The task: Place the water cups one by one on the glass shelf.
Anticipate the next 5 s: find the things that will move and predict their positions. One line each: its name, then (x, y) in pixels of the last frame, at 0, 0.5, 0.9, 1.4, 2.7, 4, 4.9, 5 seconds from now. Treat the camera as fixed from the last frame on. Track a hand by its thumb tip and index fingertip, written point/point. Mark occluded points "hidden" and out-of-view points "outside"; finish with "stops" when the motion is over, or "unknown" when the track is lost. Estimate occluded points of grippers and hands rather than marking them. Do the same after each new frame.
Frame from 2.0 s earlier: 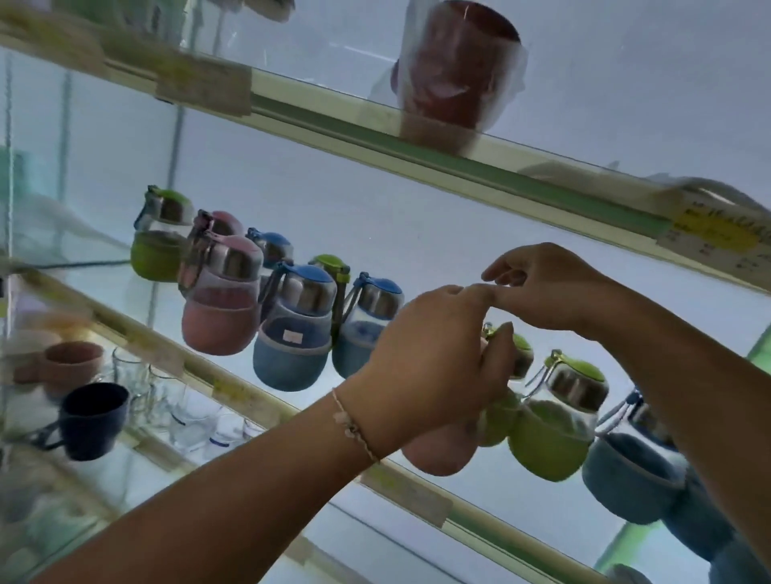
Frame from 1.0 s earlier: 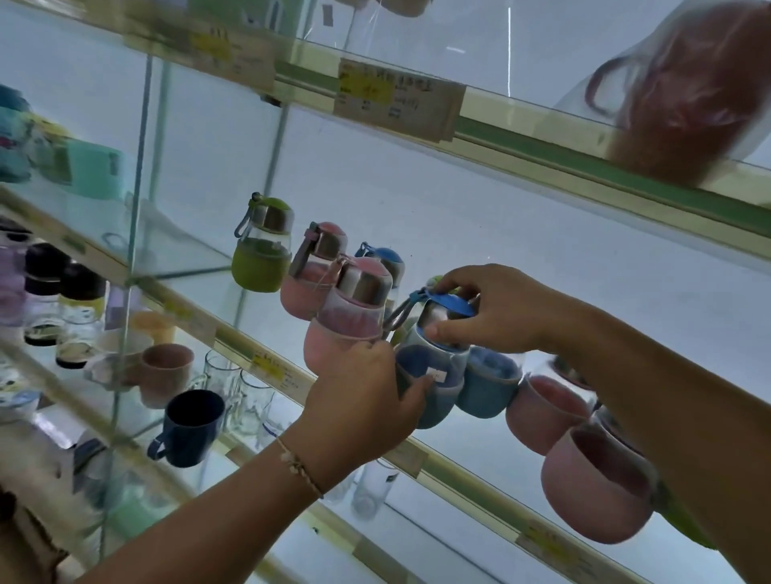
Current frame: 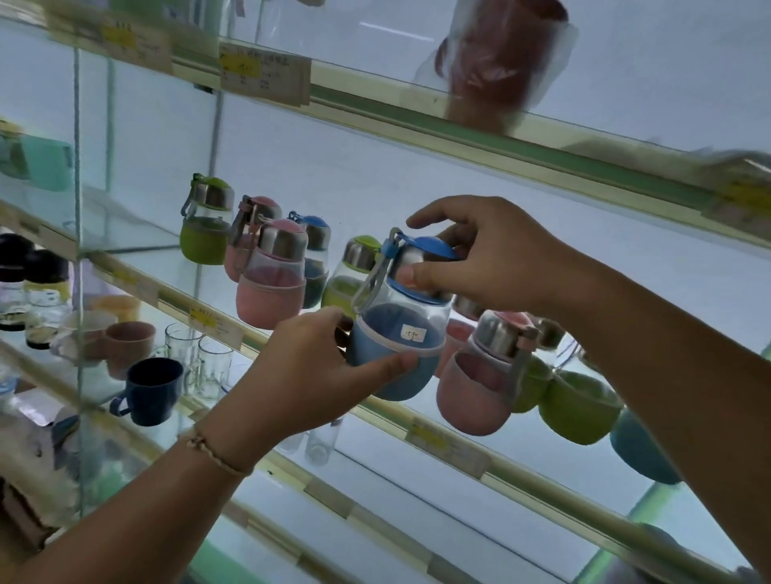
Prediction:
large blue-sleeved glass bottle with price sticker: (404, 319) (562, 422) (729, 481) (756, 487) (723, 482) stops
large pink-sleeved glass bottle: (484, 374) (484, 374) (484, 374) (484, 374) (484, 374) (324, 290) (320, 300) (320, 300)
left hand: (415, 357)/(379, 327) (565, 458)/(488, 404) (730, 520)/(629, 457) (732, 505)/(673, 480) (614, 421)/(581, 405) (344, 314)/(305, 274) (419, 343)/(401, 304) (416, 341)/(398, 301)
right hand: (402, 273)/(404, 222) (542, 344)/(531, 282) (699, 402)/(680, 349) (727, 421)/(724, 386) (596, 346)/(591, 316) (305, 261)/(312, 241) (403, 275)/(412, 259) (407, 276)/(411, 259)

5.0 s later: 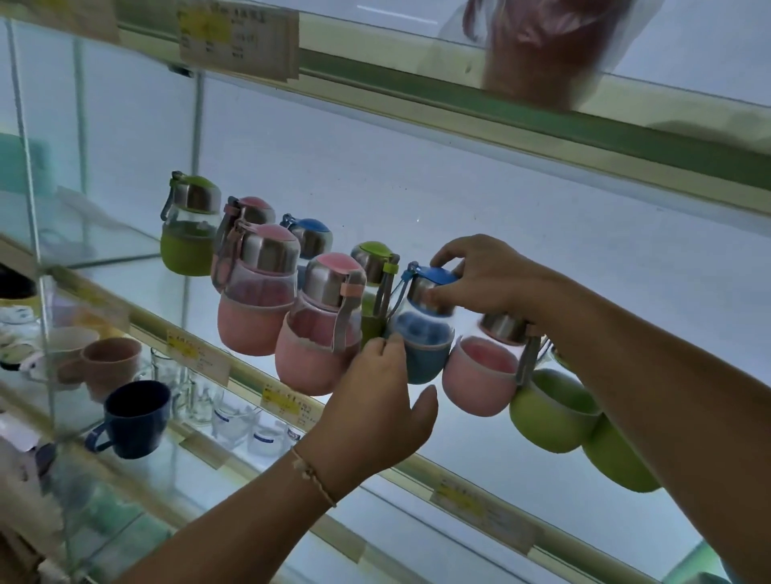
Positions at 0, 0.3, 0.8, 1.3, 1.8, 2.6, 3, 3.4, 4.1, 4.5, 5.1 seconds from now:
small blue-sleeved glass bottle: (424, 325) (422, 336) (449, 367) (558, 432) (664, 481) (712, 511) stops
small pink-sleeved glass bottle: (485, 361) (485, 361) (485, 361) (485, 361) (485, 361) (485, 361) (485, 361) (485, 361) (444, 333) (418, 320) (418, 324)
green-sleeved glass bottle: (558, 400) (558, 400) (558, 400) (558, 400) (558, 400) (558, 400) (558, 400) (566, 389) (513, 365) (485, 353) (487, 352)
left hand: (441, 376)/(417, 325) (440, 387)/(401, 310) (455, 419)/(433, 355) (589, 500)/(577, 409) (729, 566)/(706, 471) (708, 491)/(689, 448) (525, 392)/(508, 354) (542, 421)/(523, 428) (496, 383)/(477, 388) (463, 372)/(447, 373) (614, 422)/(597, 414)
right hand: (426, 293)/(430, 270) (421, 299)/(423, 273) (450, 329)/(451, 289) (582, 400)/(568, 349) (712, 446)/(685, 396) (735, 433)/(712, 378) (560, 336)/(563, 297) (565, 358)/(560, 310) (514, 337)/(510, 305) (481, 325)/(480, 292) (645, 355)/(672, 343)

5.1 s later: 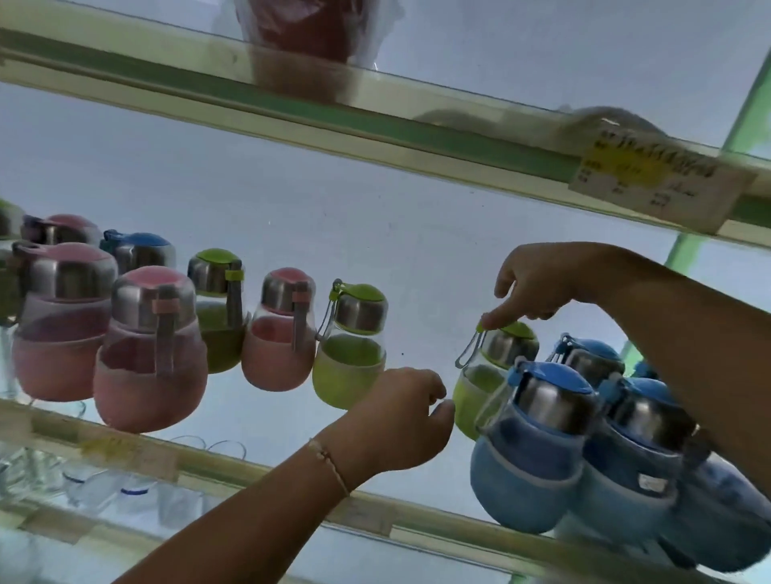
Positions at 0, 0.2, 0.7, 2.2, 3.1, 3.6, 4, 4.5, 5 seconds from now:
small blue-sleeved glass bottle: (535, 448) (535, 448) (535, 448) (531, 431) (508, 382) (508, 382) (507, 386) (500, 392) (500, 392)
green-sleeved glass bottle: (494, 379) (489, 377) (444, 369) (425, 361) stops
left hand: (456, 389)/(449, 384) (471, 403)/(464, 387) (432, 396)/(423, 381) (565, 501)/(508, 418) (498, 410)/(466, 351) (498, 411)/(468, 339) (509, 427)/(479, 391) (235, 292)/(245, 275) outside
right hand: (478, 324)/(504, 308) (491, 352)/(513, 339) (445, 341)/(439, 312) (545, 412)/(520, 365) (511, 358)/(510, 334) (511, 364)/(509, 339) (491, 340)/(490, 291) (249, 252)/(265, 239) (93, 235)/(119, 220)

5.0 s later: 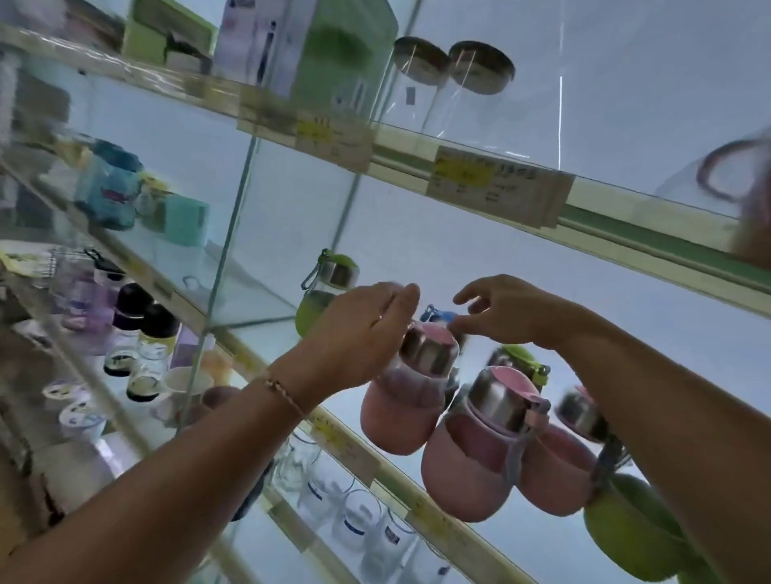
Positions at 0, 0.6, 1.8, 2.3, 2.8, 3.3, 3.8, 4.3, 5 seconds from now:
small blue-sleeved glass bottle with sticker: (446, 337) (446, 333) outside outside outside outside outside outside outside
left hand: (417, 281)/(407, 324) (395, 279)/(406, 332) outside/(729, 399) outside outside outside outside outside outside
right hand: (446, 318)/(451, 303) (444, 329)/(442, 309) outside outside outside outside outside outside outside

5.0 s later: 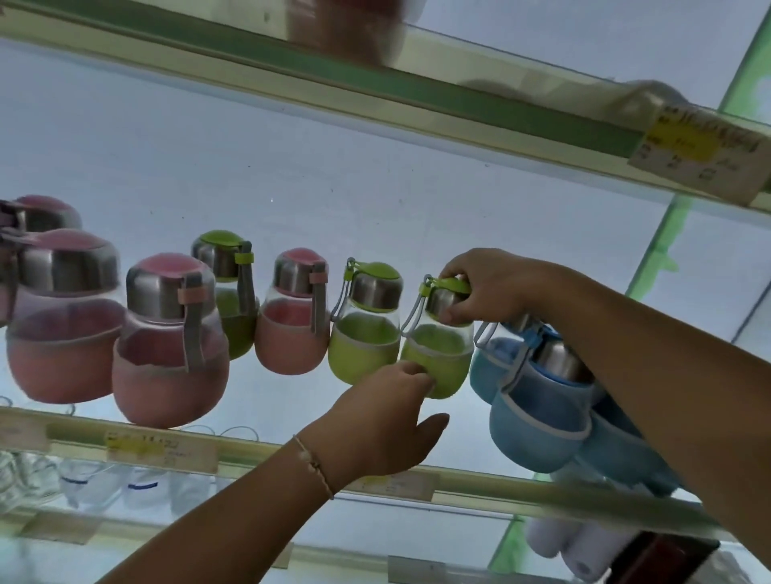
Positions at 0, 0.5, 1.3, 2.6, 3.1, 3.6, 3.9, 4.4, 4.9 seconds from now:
green-sleeved glass bottle with grey strap: (225, 295) (225, 295) (212, 256) (269, 183) (427, 284) (457, 390) (442, 388) (448, 385) (462, 393)
left hand: (452, 410)/(439, 383) (338, 338)/(344, 335) (117, 211)/(136, 183) (236, 215)/(219, 181) (429, 335)/(390, 260) (474, 422)/(429, 360) (452, 413)/(425, 372) (432, 415)/(422, 369) (445, 438)/(438, 382)
right hand: (441, 314)/(441, 291) (354, 284)/(344, 229) (182, 253)/(202, 243) (300, 160)/(323, 158) (426, 228)/(434, 206) (433, 330)/(449, 318) (414, 306)/(450, 320) (486, 357)/(456, 306) (438, 347)/(477, 327)

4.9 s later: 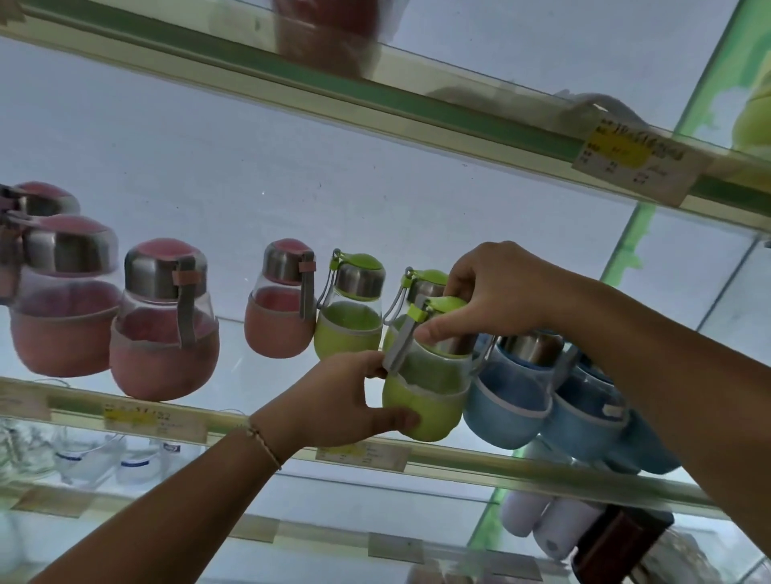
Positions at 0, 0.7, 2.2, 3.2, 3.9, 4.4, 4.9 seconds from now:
left hand: (418, 414)/(414, 365) (422, 413)/(405, 374) (75, 244)/(114, 222) outside outside outside outside
right hand: (411, 330)/(449, 313) (423, 329)/(462, 313) (117, 156)/(162, 189) outside outside outside outside

